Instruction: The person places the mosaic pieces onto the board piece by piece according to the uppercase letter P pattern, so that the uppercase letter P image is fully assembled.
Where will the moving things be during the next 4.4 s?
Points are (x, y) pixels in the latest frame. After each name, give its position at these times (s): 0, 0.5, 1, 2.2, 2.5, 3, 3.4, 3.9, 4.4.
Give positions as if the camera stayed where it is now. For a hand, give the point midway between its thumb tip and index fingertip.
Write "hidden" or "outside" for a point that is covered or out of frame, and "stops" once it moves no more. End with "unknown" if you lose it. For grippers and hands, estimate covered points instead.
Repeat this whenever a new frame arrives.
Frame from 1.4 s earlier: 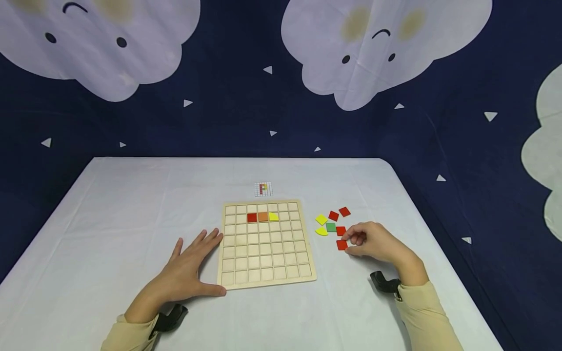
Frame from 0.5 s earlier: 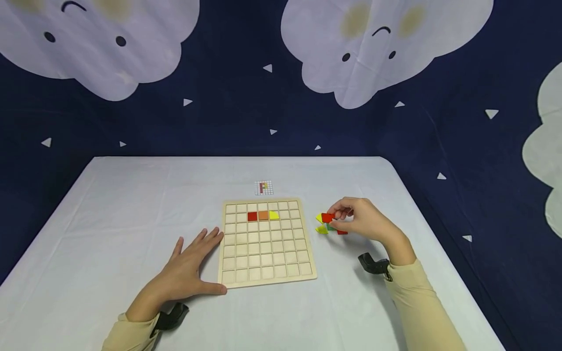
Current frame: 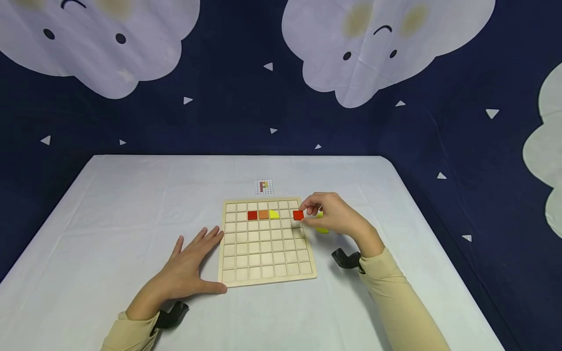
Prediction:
red square mosaic tile: (299, 215) (277, 218) (262, 224) (252, 225) stops
right hand: (304, 218) (281, 220) (267, 226) (255, 227) (256, 227) (255, 226) (260, 224) (282, 211) (320, 200)

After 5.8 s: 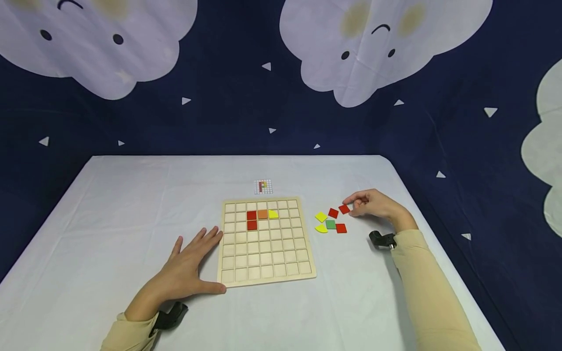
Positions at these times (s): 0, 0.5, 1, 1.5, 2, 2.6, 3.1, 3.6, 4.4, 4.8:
red square mosaic tile: (344, 209) (344, 209) (343, 208) (344, 207) (334, 203) (311, 207) (281, 214) (263, 225) (254, 234) (252, 235)
right hand: (348, 210) (348, 210) (347, 211) (349, 210) (340, 207) (316, 211) (288, 218) (269, 227) (259, 236) (258, 238)

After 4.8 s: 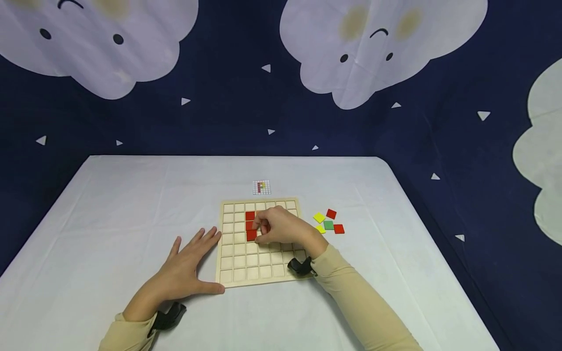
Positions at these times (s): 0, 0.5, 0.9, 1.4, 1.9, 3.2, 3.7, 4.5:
right hand: (257, 238) (257, 238) (257, 237) (258, 237) (271, 229) (342, 228) stops

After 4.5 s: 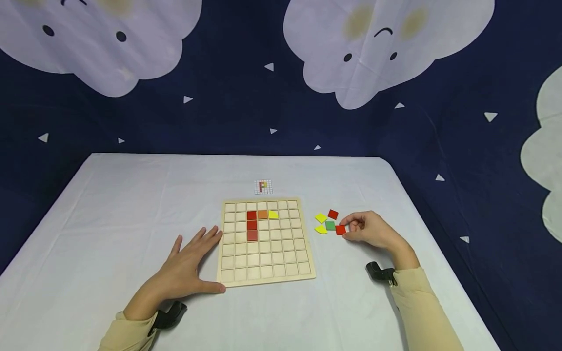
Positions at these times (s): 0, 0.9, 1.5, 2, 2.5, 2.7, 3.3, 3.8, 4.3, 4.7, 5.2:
red square mosaic tile: (341, 230) (335, 224) (321, 224) (295, 224) (270, 233) (265, 238) (253, 245) stops
right hand: (344, 233) (340, 227) (325, 227) (299, 228) (274, 236) (269, 242) (258, 248) (255, 249) (255, 249) (256, 249) (259, 246)

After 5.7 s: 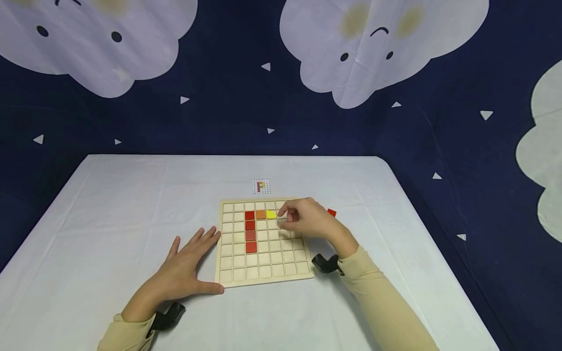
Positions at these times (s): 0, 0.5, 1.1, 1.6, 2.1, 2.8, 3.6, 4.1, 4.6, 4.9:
red square mosaic tile: (332, 213) (332, 213) (332, 213) (332, 213) (331, 212) (330, 211) (329, 211) (330, 212) (325, 208) (314, 213)
right hand: (281, 223) (317, 207) (336, 209) (336, 213) (335, 213) (336, 215) (335, 214) (336, 216) (332, 213) (321, 218)

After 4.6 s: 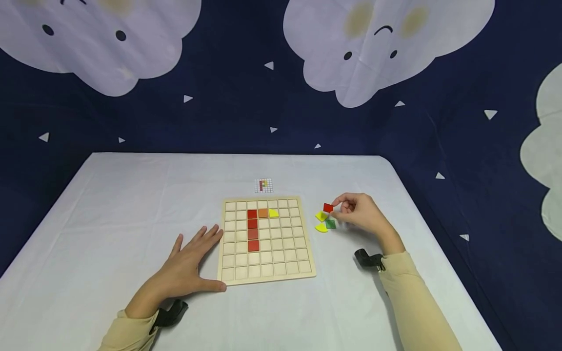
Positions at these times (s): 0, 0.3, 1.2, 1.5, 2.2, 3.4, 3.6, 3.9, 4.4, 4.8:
red square mosaic tile: (328, 208) (316, 212) (271, 240) (261, 246) (254, 256) stops
right hand: (334, 212) (323, 217) (278, 243) (269, 249) (260, 259) (260, 261) (260, 261) (259, 260) (276, 246) (303, 228)

